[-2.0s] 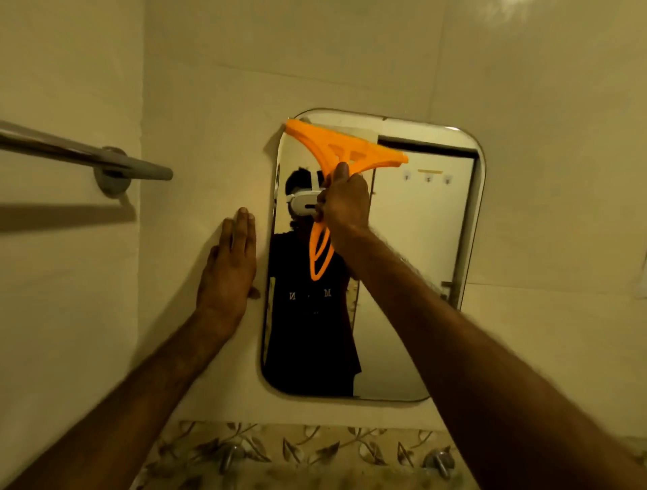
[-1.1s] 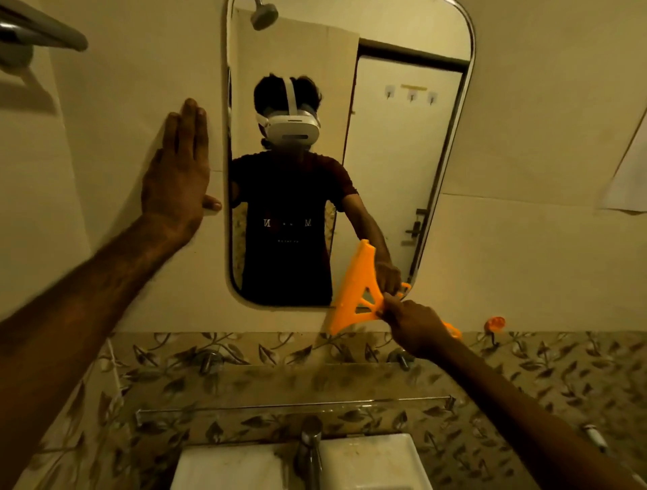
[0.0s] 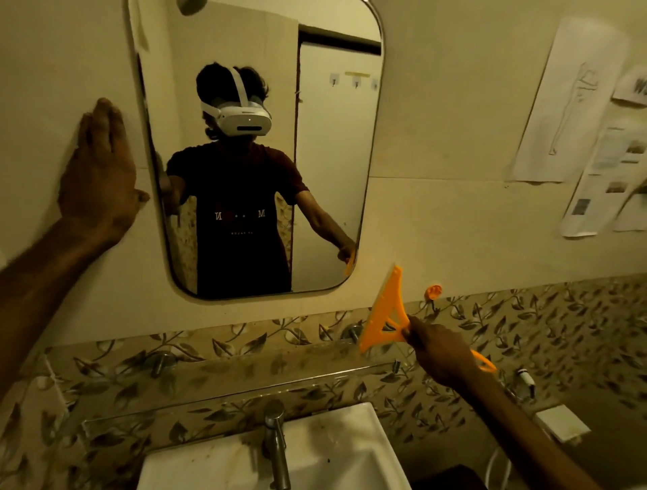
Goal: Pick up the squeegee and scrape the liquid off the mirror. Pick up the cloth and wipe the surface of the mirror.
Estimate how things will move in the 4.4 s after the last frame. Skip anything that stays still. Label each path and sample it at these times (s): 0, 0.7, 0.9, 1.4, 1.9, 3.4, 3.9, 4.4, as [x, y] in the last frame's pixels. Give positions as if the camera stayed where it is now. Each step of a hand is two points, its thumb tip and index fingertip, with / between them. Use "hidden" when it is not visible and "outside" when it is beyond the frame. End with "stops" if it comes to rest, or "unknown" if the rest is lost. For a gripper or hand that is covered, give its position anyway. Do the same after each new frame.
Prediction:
orange squeegee: [395, 325] [544, 365] [555, 371] outside outside outside outside hidden
left hand: [148, 201]/[111, 111] [513, 318]/[522, 315] [507, 366]/[510, 363] [462, 446]/[456, 453] [461, 456]/[461, 456] unknown
right hand: [405, 327]/[407, 330] [535, 382]/[533, 388] [550, 380]/[549, 391] outside outside unknown

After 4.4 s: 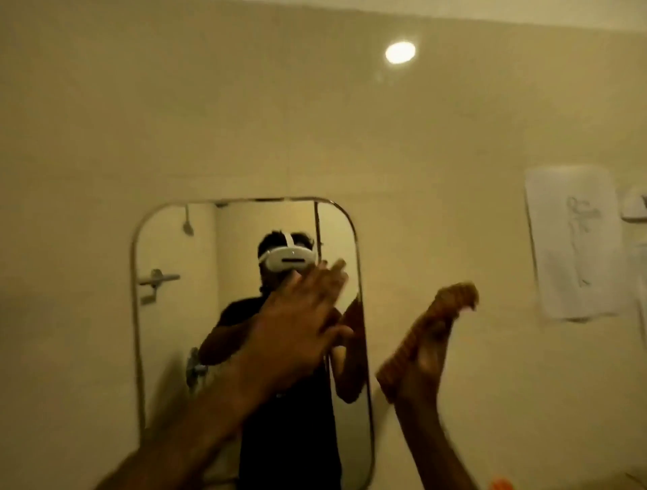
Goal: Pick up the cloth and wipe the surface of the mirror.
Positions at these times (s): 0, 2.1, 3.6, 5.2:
red checkered cloth: hidden [171, 262] [358, 297] [203, 381]

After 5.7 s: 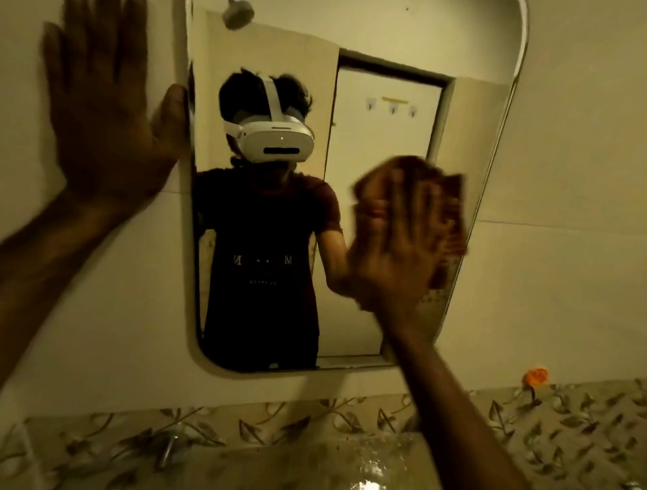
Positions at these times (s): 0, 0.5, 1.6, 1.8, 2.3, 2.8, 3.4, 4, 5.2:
red checkered cloth: [302, 237] [317, 258] [362, 293] [258, 315] [383, 312] [361, 316] [308, 312] [444, 211] [244, 193]

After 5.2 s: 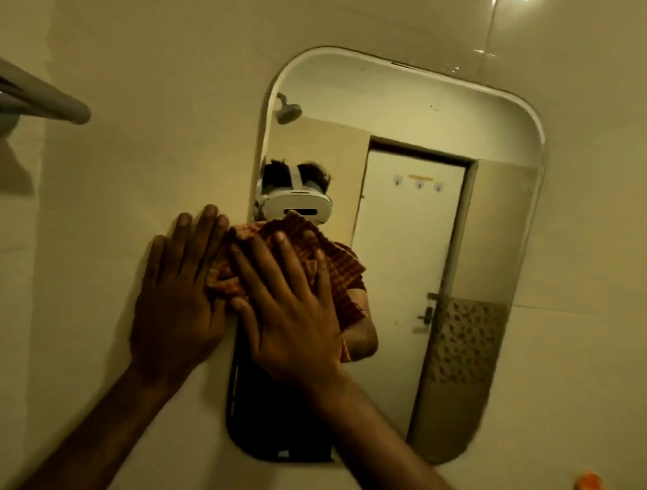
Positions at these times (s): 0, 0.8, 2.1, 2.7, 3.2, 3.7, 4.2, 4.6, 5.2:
red checkered cloth: [291, 273] [425, 400] [497, 174] [400, 384] [395, 429] outside outside [445, 432] outside
left hand: [225, 282]/[217, 218] [221, 271]/[212, 217] [222, 275]/[214, 220] [222, 277]/[213, 222] [226, 327]/[204, 308] [375, 432]/[360, 469] [410, 434]/[384, 440] [427, 412]/[390, 375] outside
right hand: [239, 300]/[242, 248] [379, 403]/[411, 360] [454, 161]/[490, 119] [355, 389]/[390, 347] unknown

